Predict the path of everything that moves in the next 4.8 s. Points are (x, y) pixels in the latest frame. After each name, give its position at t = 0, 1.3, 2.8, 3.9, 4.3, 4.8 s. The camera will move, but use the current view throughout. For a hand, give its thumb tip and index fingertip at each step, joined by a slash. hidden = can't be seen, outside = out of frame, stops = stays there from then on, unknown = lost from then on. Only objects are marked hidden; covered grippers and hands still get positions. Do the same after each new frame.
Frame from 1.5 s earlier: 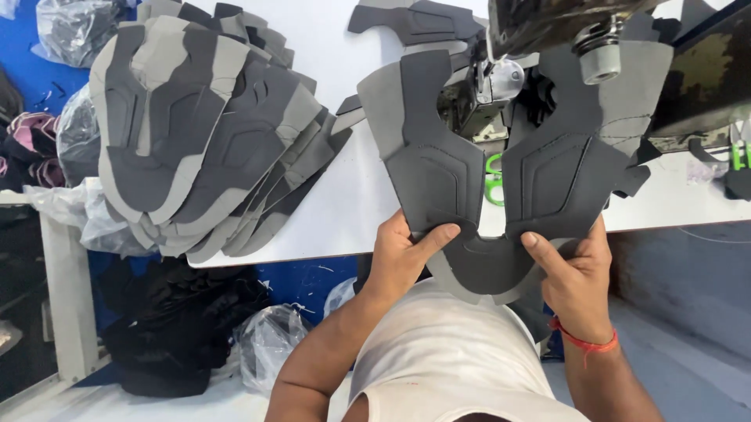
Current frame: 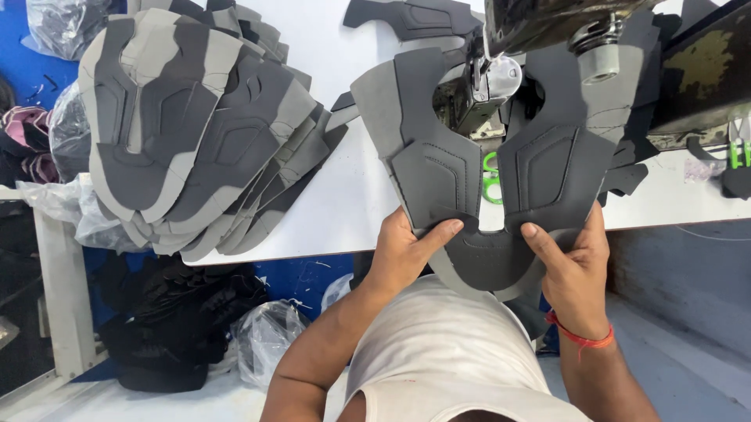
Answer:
grey and black shoe upper: (495, 188) (486, 200) (490, 204) (489, 206) (497, 201) (502, 196)
left hand: (457, 226)/(452, 212) (470, 257)/(461, 212) (466, 213)/(432, 216) (454, 189)/(444, 199) (456, 188)/(461, 187) (463, 174)/(442, 190)
right hand: (529, 228)/(556, 187) (495, 262)/(506, 237) (498, 263)/(514, 242) (498, 266)/(512, 246) (504, 272)/(520, 252) (516, 253)/(530, 228)

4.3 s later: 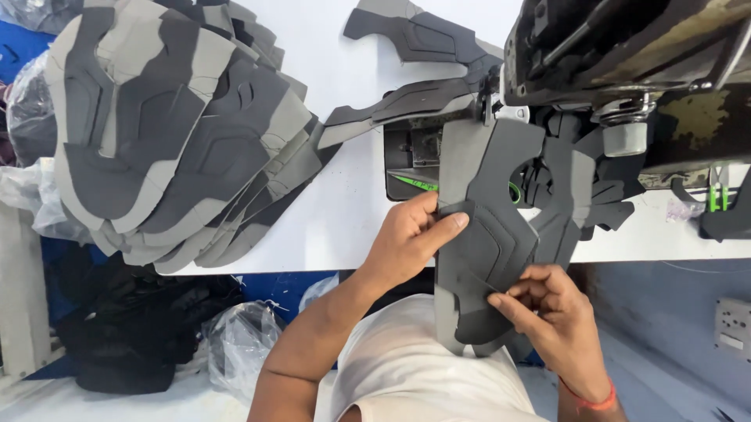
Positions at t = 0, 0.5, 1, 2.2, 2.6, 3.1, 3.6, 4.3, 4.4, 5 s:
grey and black shoe upper: (499, 232) (505, 228) (508, 198) (500, 181) (498, 181) (498, 168) (500, 164) (503, 179) (503, 180) (498, 171)
left hand: (462, 220)/(466, 219) (470, 206)/(447, 219) (474, 159)/(470, 168) (475, 147)/(445, 136) (472, 148)/(450, 136) (472, 137)/(444, 108) (477, 154)/(441, 107) (472, 160)/(462, 139) (470, 166)/(461, 148) (464, 164)/(454, 129)
right hand: (500, 300)/(516, 281) (512, 282)/(527, 259) (523, 243)/(536, 218) (506, 215)/(524, 196) (508, 213)/(526, 192) (513, 186)/(521, 173) (510, 186)/(523, 161) (516, 185)/(527, 167) (518, 185)/(528, 167) (516, 176)/(529, 161)

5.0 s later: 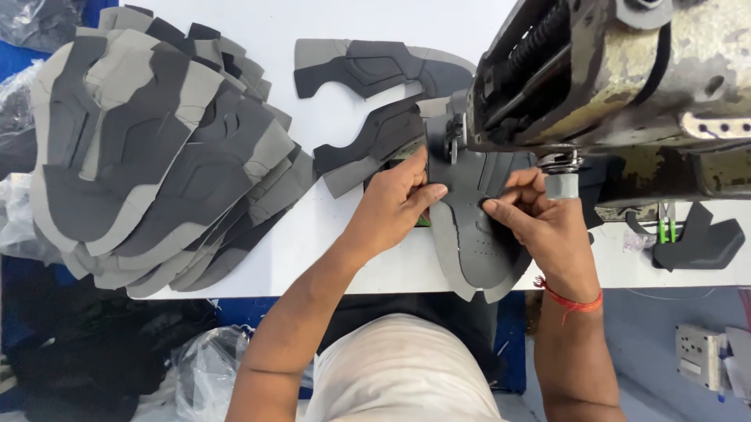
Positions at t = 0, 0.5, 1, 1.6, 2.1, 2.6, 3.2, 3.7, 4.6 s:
grey and black shoe upper: (475, 197) (471, 190) (450, 186) (463, 195) (463, 195) (463, 195) (463, 195) (463, 195) (477, 208)
grey and black shoe upper: (383, 96) (383, 96) (383, 96) (383, 96) (408, 94) (392, 87) (207, 114) (342, 98) hidden
large green-handled scissors: (425, 222) (425, 222) (425, 222) (425, 222) (425, 222) (457, 301) (414, 302) (388, 322) (552, 315)
left hand: (445, 188)/(436, 155) (444, 160)/(442, 128) (443, 157)/(470, 123) (407, 145)/(409, 112) (419, 157)/(406, 101) (413, 104)/(384, 65) (335, 132)/(313, 109) (343, 58)/(295, 10) (466, 135)/(468, 102)
right hand: (492, 201)/(504, 188) (482, 192)/(502, 182) (464, 191)/(485, 191) (507, 227)/(502, 229) (472, 252)/(479, 234) (470, 299)/(473, 287) (504, 253)/(419, 288) (418, 321)/(425, 315) (565, 341)/(509, 335)

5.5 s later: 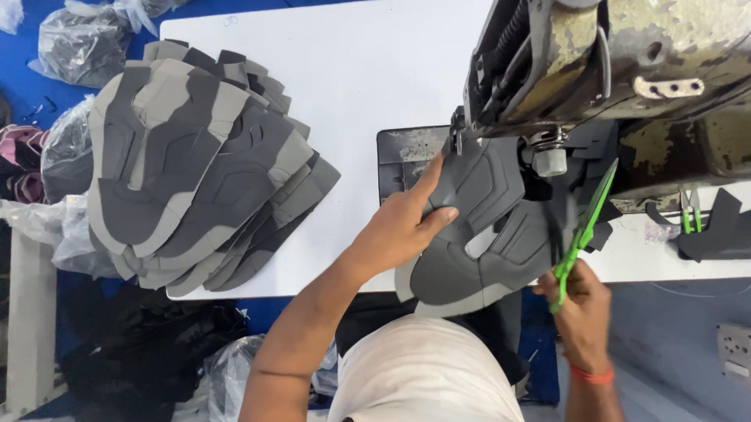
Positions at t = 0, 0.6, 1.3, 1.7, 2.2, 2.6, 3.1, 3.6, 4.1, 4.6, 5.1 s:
grey and black shoe upper: (483, 225) (471, 208) (402, 174) (404, 225) stops
large green-handled scissors: (582, 237) (534, 224) (535, 200) (539, 229) stops
left hand: (458, 215)/(439, 152) (455, 204)/(447, 146) (392, 130)/(423, 112) (460, 138)/(459, 103) (452, 122)/(464, 108) (435, 155)/(438, 136) (453, 175)/(462, 158) (508, 246)/(504, 238) (412, 195)/(426, 167) (483, 172)/(458, 148) (486, 228)/(481, 223)
right hand: (547, 273)/(546, 275) (540, 264)/(578, 243) (517, 234)/(534, 241) (536, 223)/(543, 211) (463, 149)/(480, 145) (469, 187)/(470, 180) (481, 216)/(481, 222) (660, 168)/(666, 183) (637, 173)/(650, 173) (622, 157)/(632, 163) (618, 159)/(616, 160)

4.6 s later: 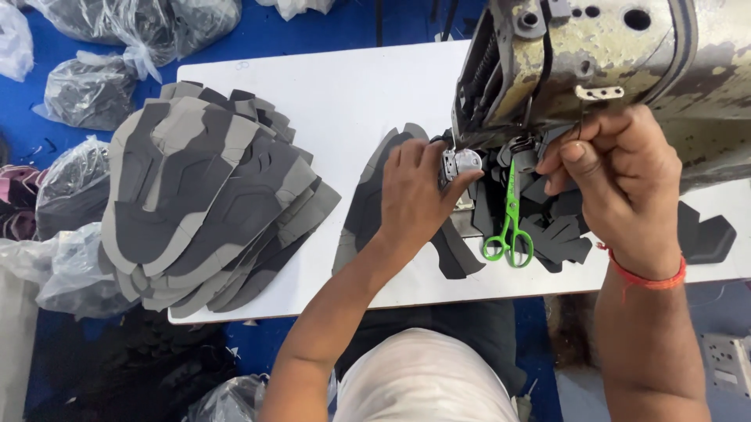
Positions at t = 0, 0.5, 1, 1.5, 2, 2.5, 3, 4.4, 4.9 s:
left hand: (464, 173)/(441, 153) (469, 216)/(465, 211) (434, 175)/(442, 167) (445, 181)/(446, 176) (452, 256)/(453, 264) (463, 270)/(465, 279) (434, 254)/(438, 263) (439, 151)/(422, 146) (407, 251)/(406, 254)
right hand: (570, 142)/(578, 147) (567, 144)/(566, 145) (549, 152)/(555, 156) (510, 165)/(497, 163) (574, 139)/(580, 146) (485, 204)/(486, 190) outside/(728, 179) (413, 221)/(406, 211) (399, 301)/(394, 298)

